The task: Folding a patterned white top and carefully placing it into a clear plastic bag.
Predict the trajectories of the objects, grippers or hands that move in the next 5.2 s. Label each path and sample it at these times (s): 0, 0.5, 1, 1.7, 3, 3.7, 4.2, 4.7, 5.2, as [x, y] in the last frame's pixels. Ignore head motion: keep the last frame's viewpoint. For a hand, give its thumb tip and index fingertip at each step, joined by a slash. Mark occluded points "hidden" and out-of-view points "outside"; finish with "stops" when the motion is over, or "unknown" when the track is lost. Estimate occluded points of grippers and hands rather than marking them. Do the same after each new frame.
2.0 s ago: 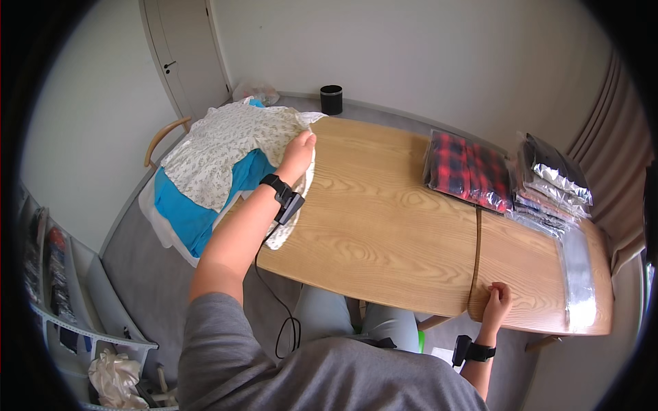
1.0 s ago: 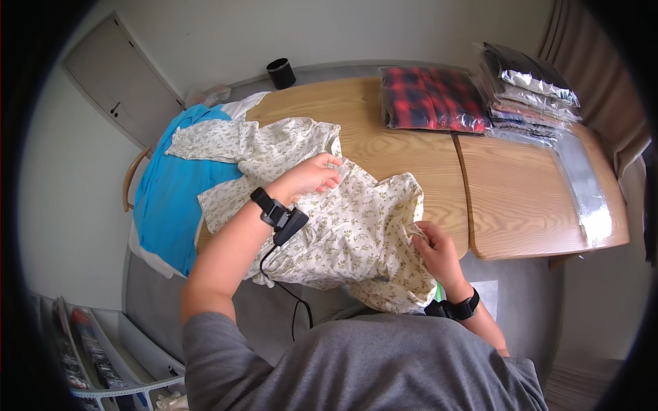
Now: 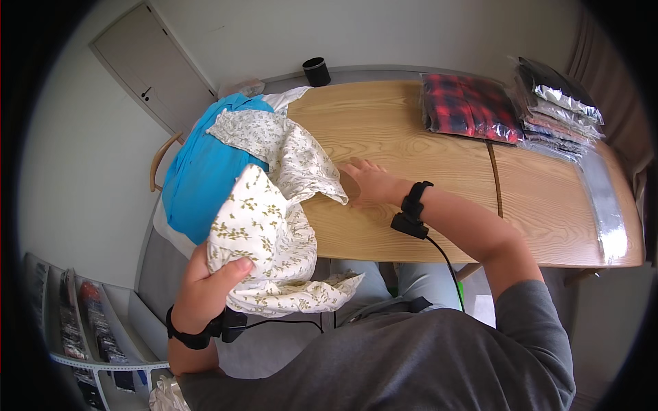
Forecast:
white floral-patterned top: [278, 211] [219, 216] [306, 219] [363, 197] [369, 190] [372, 189] [383, 190] stops
left hand: [243, 261]/[250, 229] [132, 208]/[139, 186] [135, 203]/[136, 181] [79, 156]/[86, 150] [355, 225]/[366, 210] [335, 191]/[357, 176] [332, 203]/[355, 189] [343, 235]/[351, 211] [341, 196]/[363, 188]
right hand: [355, 204]/[338, 165] [353, 119]/[344, 116] [491, 51]/[475, 55] [553, 195]/[547, 152] [430, 217]/[417, 204] [441, 185]/[425, 172] [460, 210]/[452, 193] [457, 234]/[455, 214] [425, 190]/[428, 184]

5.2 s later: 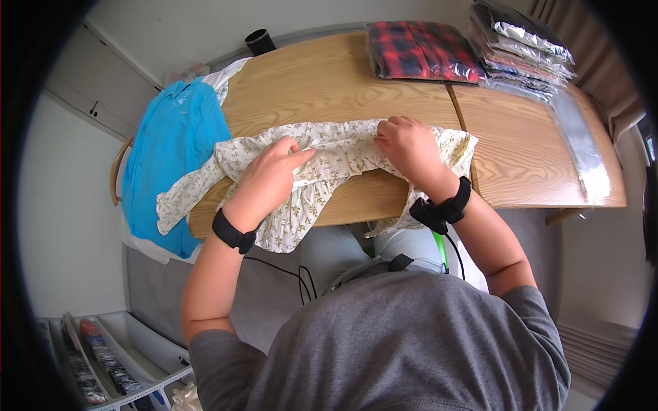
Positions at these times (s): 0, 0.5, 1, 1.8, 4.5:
white floral-patterned top: [329, 152] [330, 148] [331, 150] [326, 149] [91, 216]
left hand: [285, 166]/[309, 152] [288, 188]/[304, 167] [299, 218]/[303, 177] [290, 215]/[311, 179] [81, 330]/[66, 317]
right hand: [381, 143]/[384, 136] [426, 147]/[420, 134] [432, 189]/[417, 156] [418, 196]/[403, 169] outside

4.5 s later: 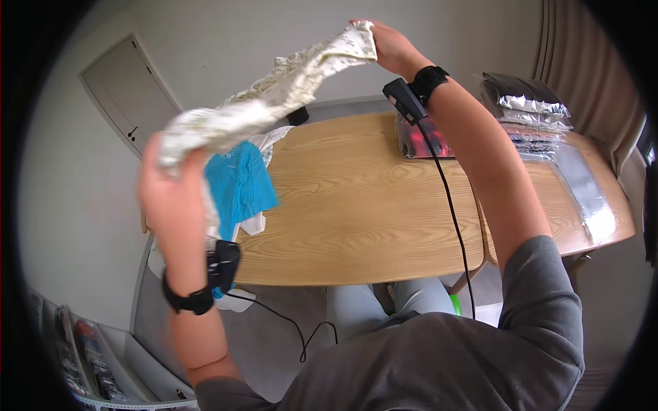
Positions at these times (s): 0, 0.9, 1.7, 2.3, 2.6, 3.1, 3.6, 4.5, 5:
white floral-patterned top: [272, 98] [355, 191] [322, 218] [348, 174] [354, 174] [353, 165] [352, 163] [355, 165] [368, 160]
left hand: [195, 144]/[181, 129] [338, 235]/[338, 219] [263, 264]/[269, 259] [282, 244]/[288, 244] [283, 241]/[289, 240] [288, 234]/[293, 234] [290, 232]/[296, 232] [284, 234]/[289, 233] [289, 232]/[292, 232]
right hand: [361, 26]/[347, 23] [437, 215]/[449, 203] [416, 247]/[411, 242] [426, 184]/[431, 190] [401, 131]/[403, 134] [391, 133]/[400, 138] [393, 132]/[395, 132] [395, 136]/[392, 129] [407, 133]/[404, 132]

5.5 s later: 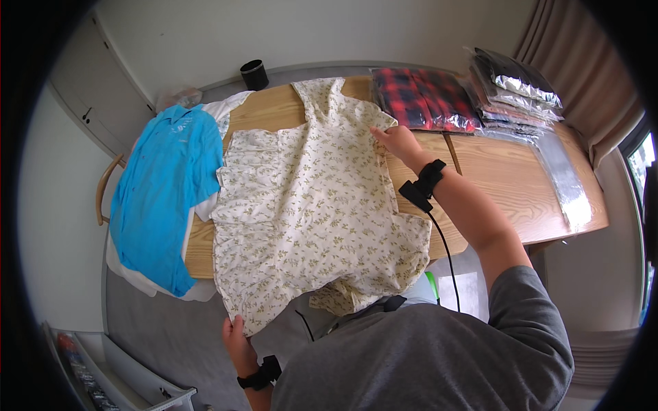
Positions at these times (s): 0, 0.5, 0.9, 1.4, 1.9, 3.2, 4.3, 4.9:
white floral-patterned top: [321, 208] [313, 210] [314, 210] [302, 242] [297, 259] [321, 215] [320, 203] [349, 192]
left hand: [236, 316]/[240, 310] [234, 318]/[239, 311] [243, 316]/[248, 311] [232, 328]/[235, 320] [203, 340]/[218, 337] [254, 252]/[240, 231] [269, 240]/[242, 212] [294, 201]/[292, 191]
right hand: [374, 135]/[381, 145] [381, 132]/[382, 133] [416, 209]/[421, 214] [397, 309]/[388, 292] [422, 299]/[409, 278] [390, 254]/[366, 247] [386, 233]/[380, 226] [446, 209]/[448, 201]

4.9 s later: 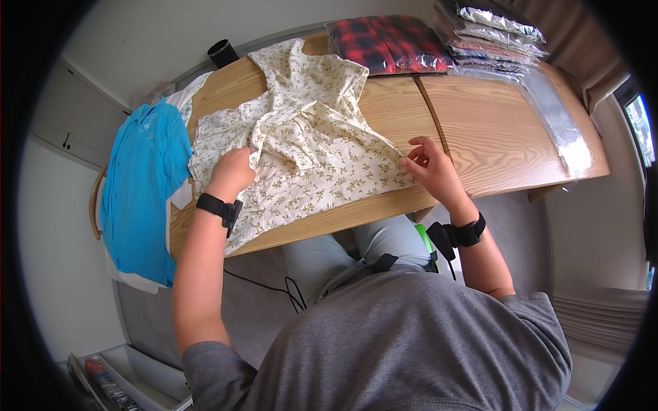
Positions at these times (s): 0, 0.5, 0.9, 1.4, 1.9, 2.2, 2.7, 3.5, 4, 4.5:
white floral-patterned top: [303, 149] [298, 153] [271, 153] [244, 177] [241, 179] [236, 181] [236, 184] [236, 185] [222, 159] [247, 141]
left hand: [249, 168]/[247, 158] [216, 140]/[213, 128] [169, 198]/[170, 182] [174, 234]/[177, 221] [185, 245]/[172, 223] [161, 221]/[160, 206] [173, 254]/[176, 246] [205, 244]/[196, 212] [170, 216]/[171, 190] [161, 116]/[163, 107]
right hand: [411, 153]/[414, 145] [402, 168]/[408, 155] [402, 170]/[402, 161] [389, 188]/[378, 179] [385, 188]/[376, 179] [382, 187]/[373, 179] [380, 190]/[371, 182] [303, 209]/[296, 185] [298, 177]/[292, 144] [253, 44]/[262, 42]

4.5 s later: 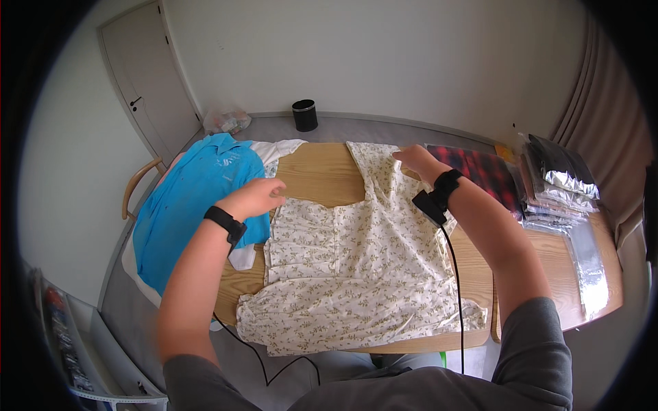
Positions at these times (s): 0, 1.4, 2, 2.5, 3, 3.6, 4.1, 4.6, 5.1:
white floral-patterned top: [365, 262] [353, 296] [393, 284] [388, 280] [447, 332] [455, 323] [451, 321] [473, 323] [453, 330]
left hand: [284, 199]/[285, 186] [314, 256]/[328, 239] [394, 265]/[389, 225] unknown
right hand: [396, 160]/[402, 160] [411, 290]/[408, 278] [468, 217]/[472, 223] [473, 202]/[463, 211] [505, 267]/[499, 272] [509, 272]/[508, 266] [505, 255]/[502, 244] [504, 266]/[498, 260] [501, 264]/[496, 261]

